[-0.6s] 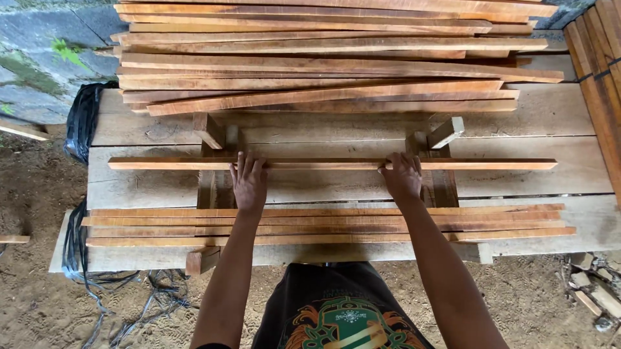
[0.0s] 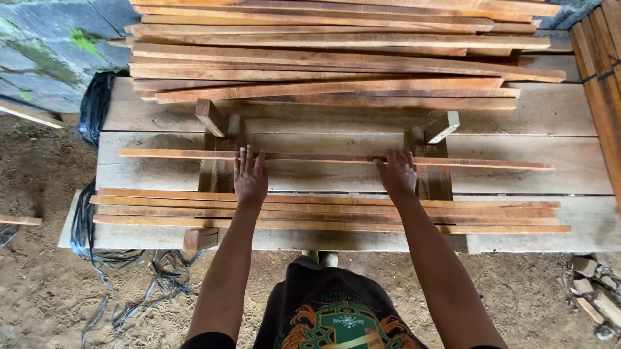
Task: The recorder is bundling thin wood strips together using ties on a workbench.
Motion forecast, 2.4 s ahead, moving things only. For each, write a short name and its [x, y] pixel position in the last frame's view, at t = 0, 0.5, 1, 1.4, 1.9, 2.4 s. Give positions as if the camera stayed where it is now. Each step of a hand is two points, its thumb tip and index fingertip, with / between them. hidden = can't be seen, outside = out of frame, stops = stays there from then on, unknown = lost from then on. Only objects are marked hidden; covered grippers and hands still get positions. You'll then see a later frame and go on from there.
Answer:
long thin wood strip: [332, 158] [327, 164] [334, 169] [335, 170] [336, 177] [333, 184]
left hand: [266, 167]/[264, 153] [265, 169]/[258, 168] [274, 168]/[270, 159] [277, 177]/[268, 164] [280, 174]/[273, 167] [279, 173]/[272, 177]
right hand: [376, 164]/[387, 161] [377, 172]/[383, 163] [380, 177]/[388, 165] [372, 177]/[381, 166] [365, 177]/[378, 170] [365, 175]/[380, 182]

